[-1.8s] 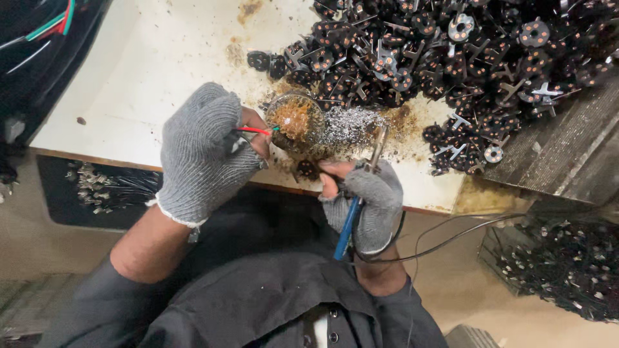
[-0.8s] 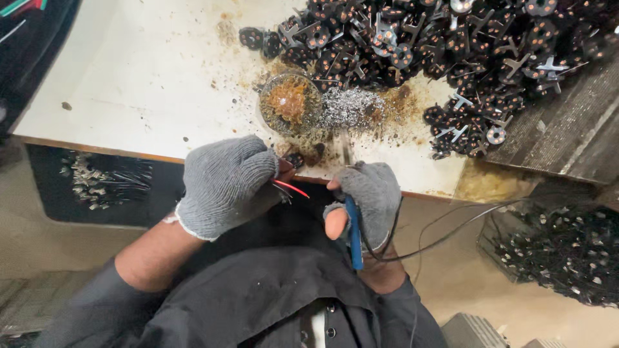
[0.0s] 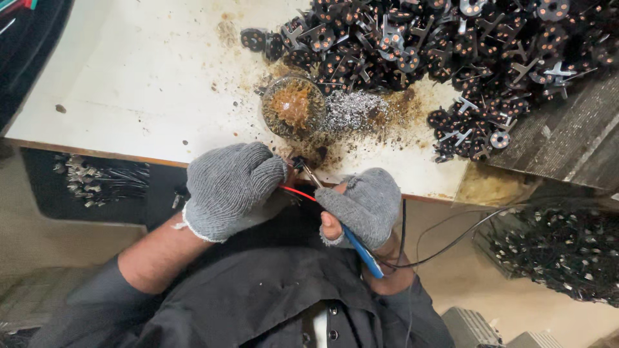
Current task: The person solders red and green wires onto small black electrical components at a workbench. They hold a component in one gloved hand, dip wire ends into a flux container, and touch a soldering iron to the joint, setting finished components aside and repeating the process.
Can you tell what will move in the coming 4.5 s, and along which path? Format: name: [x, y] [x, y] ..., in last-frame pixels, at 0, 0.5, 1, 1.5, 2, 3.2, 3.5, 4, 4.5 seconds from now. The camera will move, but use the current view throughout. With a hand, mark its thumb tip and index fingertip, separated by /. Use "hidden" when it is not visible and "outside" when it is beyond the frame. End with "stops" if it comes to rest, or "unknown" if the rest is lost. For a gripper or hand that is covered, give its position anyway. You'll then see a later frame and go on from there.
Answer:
blue-handled soldering iron: [342, 222] [343, 222] [343, 221] [333, 219] [349, 211] [375, 194] [379, 192] [376, 184] [361, 191]
left hand: [293, 187]/[277, 176] [292, 196]/[280, 178] [298, 189]/[279, 177] [298, 186]/[276, 177] [294, 196]/[281, 175] [292, 184]/[280, 172] [291, 193]/[283, 173] [296, 211]/[296, 181] [286, 195]/[288, 187]
right hand: [315, 219]/[324, 193] [320, 219]/[325, 198] [321, 213]/[323, 200] [312, 216]/[317, 213] [328, 213]/[338, 194] [320, 206]/[372, 176] [317, 189]/[342, 178] [323, 187]/[375, 173] [308, 190]/[316, 186]

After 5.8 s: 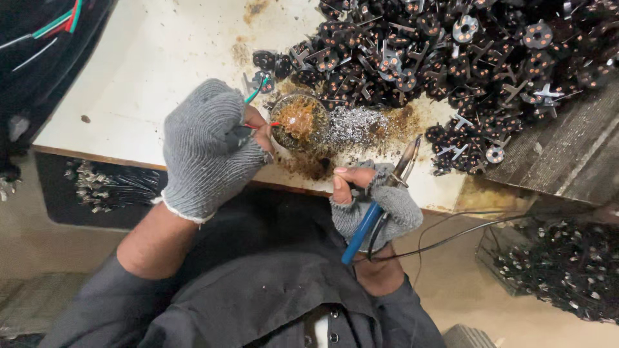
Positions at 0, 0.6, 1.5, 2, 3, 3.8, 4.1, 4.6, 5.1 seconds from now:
blue-handled soldering iron: [381, 201] [362, 203] [340, 193] [341, 192] [345, 200] [327, 227] [334, 227] stops
black cable with red and green wires: [248, 124] [257, 197] [291, 179] [296, 176] stops
small round black component: [263, 82] [285, 160] [301, 174] [303, 167] stops
left hand: [265, 134]/[251, 131] [277, 209]/[261, 205] [289, 192]/[277, 180] [291, 189]/[285, 175] [293, 176]/[286, 171] [294, 180]/[287, 177] [300, 177]/[289, 172] stops
right hand: [339, 171]/[345, 178] [312, 189]/[327, 172] [303, 180]/[309, 170] [299, 182]/[313, 170] [305, 203]/[324, 172] [305, 221]/[320, 216] [312, 220]/[324, 213] [310, 219]/[323, 212] [312, 222]/[328, 217]

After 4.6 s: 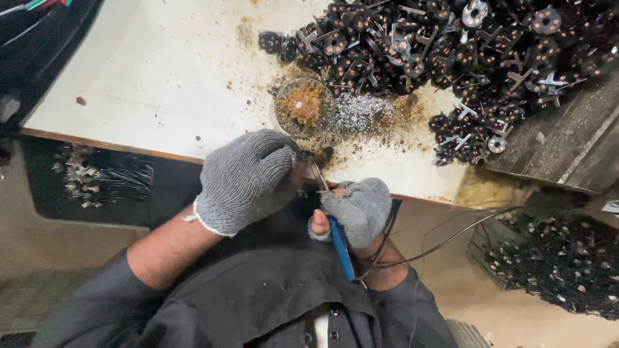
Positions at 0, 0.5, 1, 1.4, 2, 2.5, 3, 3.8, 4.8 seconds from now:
blue-handled soldering iron: [332, 218] [336, 221] [354, 212] [375, 205] [435, 172] [422, 163] [411, 165] [352, 182] [344, 183]
black cable with red and green wires: [297, 162] [298, 163] [300, 160] [299, 160] [298, 159] [298, 154] [299, 151] [301, 155] [269, 164]
small round black component: hidden hidden hidden hidden [398, 139] [373, 135] [364, 145] [335, 141] [332, 140]
left hand: [302, 165]/[294, 159] [300, 169]/[291, 163] [300, 168]/[288, 165] [297, 161]/[287, 164] [296, 161]/[285, 166] [297, 157]/[289, 151] [297, 152]/[289, 146] [299, 157]/[291, 154] [221, 199]/[216, 174]
right hand: [309, 211]/[322, 204] [312, 215]/[327, 209] [337, 197]/[346, 193] [356, 198]/[373, 182] [398, 147]/[421, 146] [368, 154]/[423, 141] [362, 146]/[406, 134] [334, 161]/[332, 155] [311, 168]/[340, 167]

